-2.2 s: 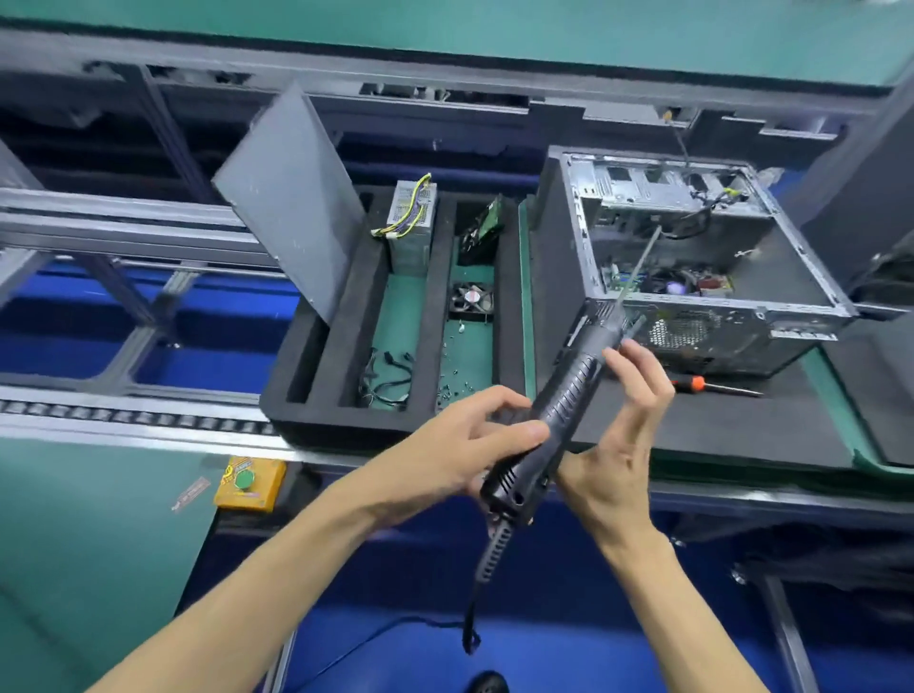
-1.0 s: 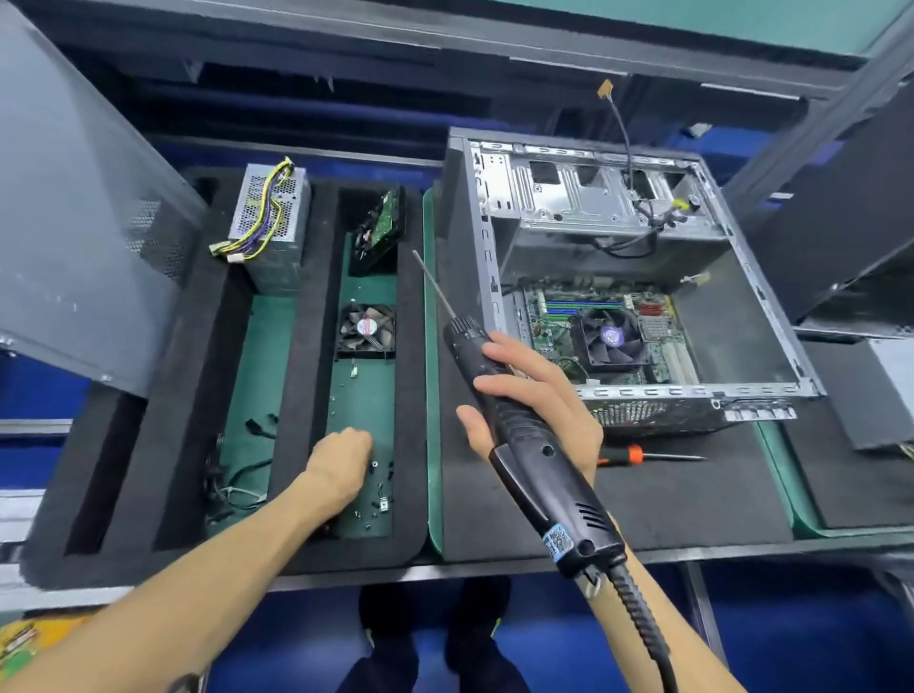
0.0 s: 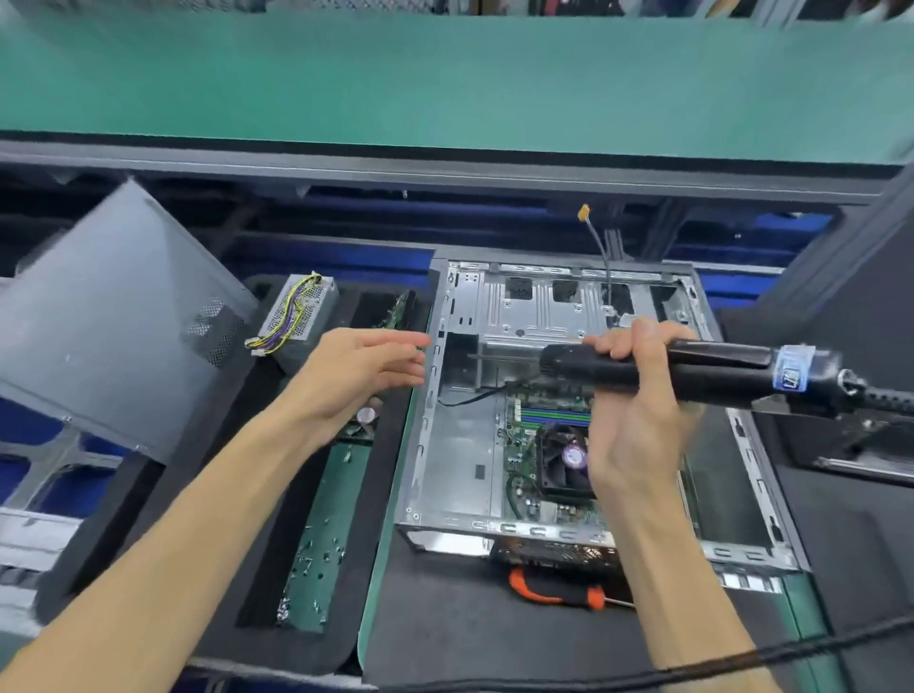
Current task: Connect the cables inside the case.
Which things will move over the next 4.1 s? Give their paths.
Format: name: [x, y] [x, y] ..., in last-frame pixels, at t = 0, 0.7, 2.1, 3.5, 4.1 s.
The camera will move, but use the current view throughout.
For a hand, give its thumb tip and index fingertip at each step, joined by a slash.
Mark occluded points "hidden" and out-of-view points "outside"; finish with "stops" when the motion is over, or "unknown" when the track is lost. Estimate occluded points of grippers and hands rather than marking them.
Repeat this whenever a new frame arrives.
black electric screwdriver: [688, 374] [691, 273] [700, 225] [721, 215] [698, 211]
thin black cable with white plug: [468, 399] [468, 399] [496, 388] [487, 392] [516, 381]
left hand: [415, 353]/[428, 344] [492, 349]/[495, 354] [460, 394]/[460, 402] [475, 354]/[480, 351] [495, 363]/[496, 367]
right hand: [628, 321]/[646, 335] [651, 231]/[646, 256] [676, 182]/[657, 209] [708, 161]/[686, 189] [693, 163]/[674, 188]

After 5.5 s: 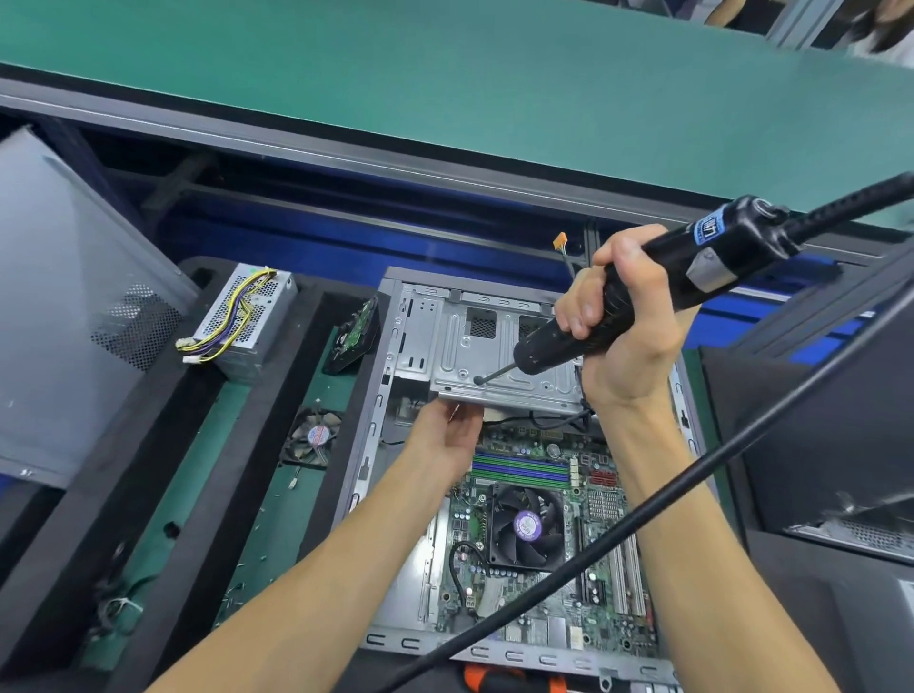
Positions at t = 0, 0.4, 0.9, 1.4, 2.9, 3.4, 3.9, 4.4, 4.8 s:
black electric screwdriver: [653, 286] [661, 290] [666, 297] [679, 299] [655, 296] [562, 273] [525, 284] [511, 295] [509, 300]
thin black cable with white plug: [493, 420] [466, 427] [433, 437] [398, 446] [400, 449] [413, 458] stops
left hand: [466, 393]/[473, 394] [465, 391]/[470, 393] [466, 396]/[477, 395] [468, 390]/[485, 396] [478, 415]/[489, 421] [489, 513]/[492, 452] stops
right hand: [606, 244]/[599, 267] [613, 248]/[608, 268] [618, 252]/[612, 274] [629, 255]/[621, 274] [597, 254]/[594, 272] [501, 236]/[513, 251] [478, 259]/[487, 269] [465, 271]/[472, 281] [463, 276]/[469, 281]

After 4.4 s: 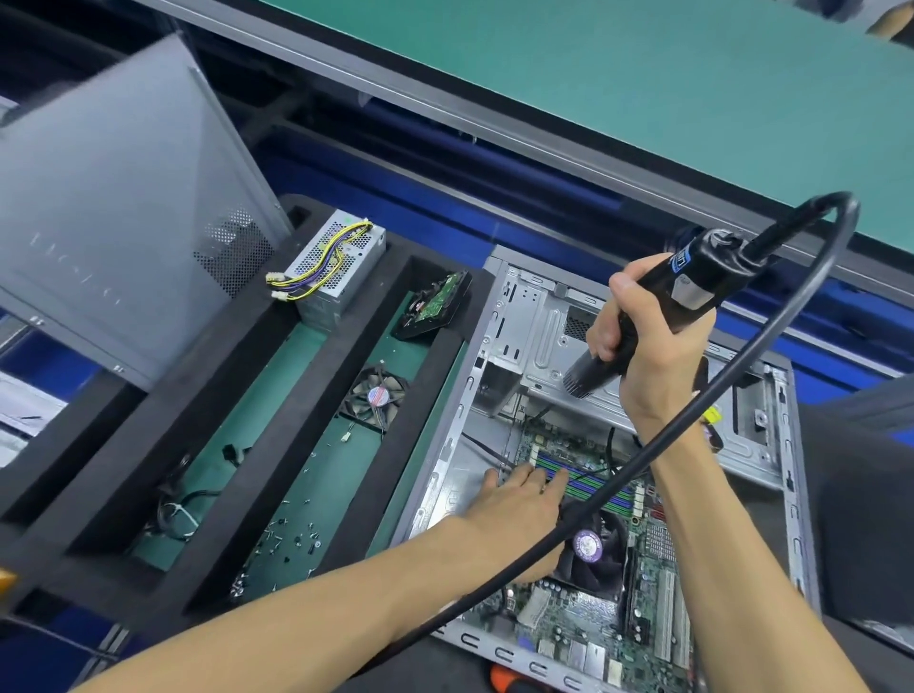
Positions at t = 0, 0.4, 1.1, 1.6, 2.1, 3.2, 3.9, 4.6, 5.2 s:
black electric screwdriver: [660, 309] [658, 313] [656, 309] [656, 308] [660, 316] [659, 311] [859, 499] hidden hidden
left hand: [551, 524]/[561, 459] [552, 529]/[561, 463] [551, 524]/[562, 458] [553, 519]/[557, 459] [551, 524]/[553, 469] [551, 523]/[547, 475] [574, 485]/[567, 501] outside outside
right hand: [610, 272]/[620, 284] [607, 276]/[620, 284] [602, 276]/[613, 287] [706, 272]/[610, 277] [694, 272]/[609, 281] [594, 274]/[593, 258] [740, 346]/[761, 363] outside outside

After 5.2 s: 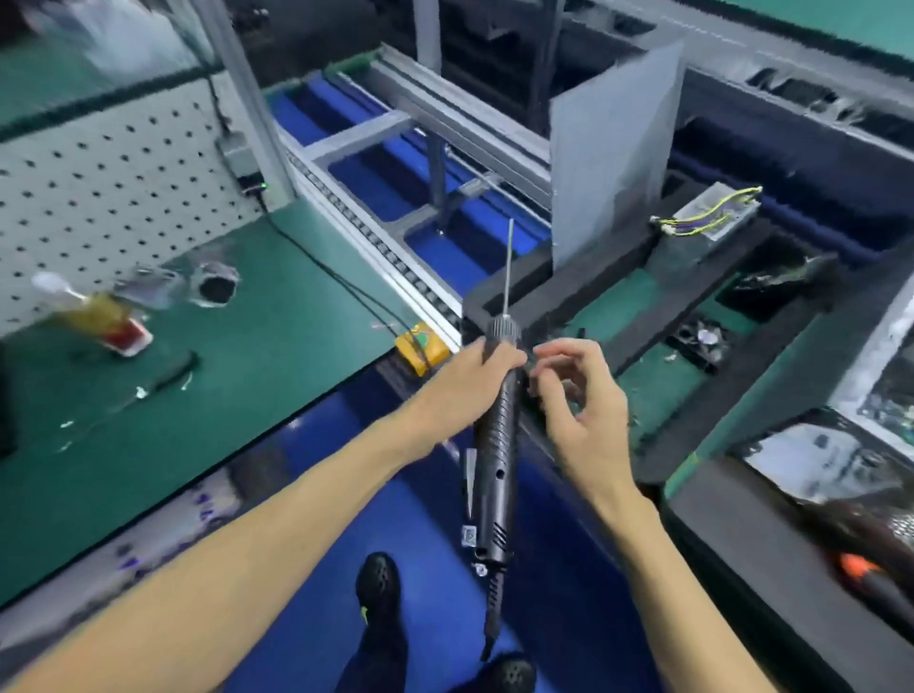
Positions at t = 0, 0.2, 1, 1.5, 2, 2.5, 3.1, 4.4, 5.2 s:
black electric screwdriver: [497, 436] [333, 401] [232, 368] [233, 371] [198, 335] hidden hidden hidden hidden
left hand: [521, 347]/[516, 374] [367, 334]/[364, 347] [261, 347]/[246, 351] [261, 344]/[232, 339] [322, 270]/[322, 269] [604, 313]/[605, 310] outside outside outside
right hand: [542, 372]/[537, 356] [391, 340]/[378, 330] [273, 339]/[269, 335] [273, 330]/[269, 326] [320, 264]/[317, 257] [629, 288]/[630, 283] outside outside outside

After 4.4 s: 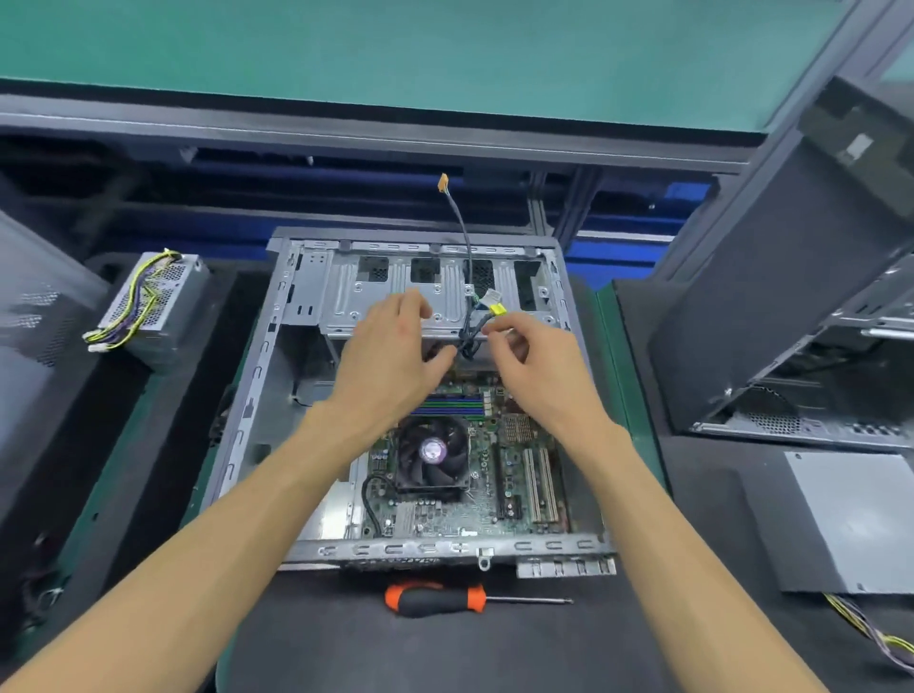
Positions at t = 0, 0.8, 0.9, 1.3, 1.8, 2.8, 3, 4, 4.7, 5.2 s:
black cable with orange connector: [467, 243] [467, 243] [477, 247] [392, 223] [343, 278] [370, 425] [315, 360] [342, 449] [353, 437] [363, 426]
black cable with green connector: [476, 303] [477, 300] [482, 290] [442, 272] [423, 284] [469, 306] [485, 304] [455, 313] [434, 373] [417, 426]
black cable with yellow connector: [497, 310] [504, 313] [505, 318] [515, 294] [515, 284] [489, 289] [495, 301] [524, 318] [504, 344] [545, 401]
flat black data cable: hidden hidden hidden hidden hidden hidden hidden hidden [468, 360] [446, 311]
left hand: [452, 341]/[429, 319] [480, 313]/[463, 316] [486, 315]/[480, 315] [476, 306]/[473, 302] [454, 316]/[461, 312] [486, 308]/[495, 306] [494, 299]/[498, 294] [443, 354]/[485, 350] [451, 368]/[481, 360] [423, 287]/[445, 294]
right hand: [493, 333]/[483, 335] [482, 336]/[471, 354] [486, 337]/[473, 357] [480, 320]/[481, 336] [487, 313]/[475, 319] [479, 336]/[456, 312] [460, 337]/[453, 326] [492, 361]/[488, 336] [524, 315]/[515, 321] [457, 323]/[458, 352]

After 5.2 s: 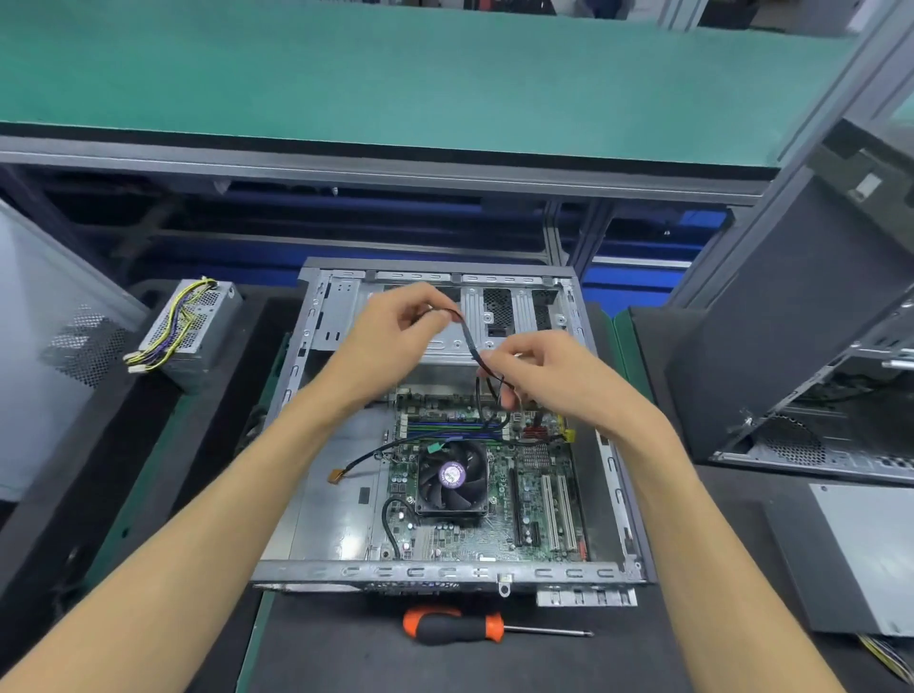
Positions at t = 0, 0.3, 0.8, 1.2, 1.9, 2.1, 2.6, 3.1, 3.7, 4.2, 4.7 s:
black cable with orange connector: [393, 446] [393, 446] hidden hidden [362, 463] [372, 460] [376, 472] [376, 472] [376, 472] [339, 503] [429, 451]
black cable with green connector: [437, 447] [437, 447] [437, 447] [453, 440] [479, 429] [491, 397] [477, 368] [434, 383] [411, 382] [404, 398] [392, 388]
flat black data cable: [468, 340] [427, 391] [350, 526] [431, 549] stops
left hand: [446, 315]/[466, 322] [445, 309]/[421, 360] [438, 427]/[432, 416] [442, 431]/[446, 424] [466, 431]/[444, 457] [458, 445]/[448, 450] [460, 396]/[472, 412] [432, 388]/[432, 412] [418, 391]/[415, 412] [429, 459]/[411, 476] [419, 456]/[404, 468]
right hand: [478, 350]/[478, 378] [455, 409]/[439, 415] [486, 412]/[470, 405] [482, 412]/[463, 408] [499, 423]/[494, 435] [505, 403]/[509, 419] [483, 372]/[479, 402] [456, 396]/[461, 404] [425, 391]/[417, 384] [415, 399]/[415, 398] [405, 396]/[419, 408]

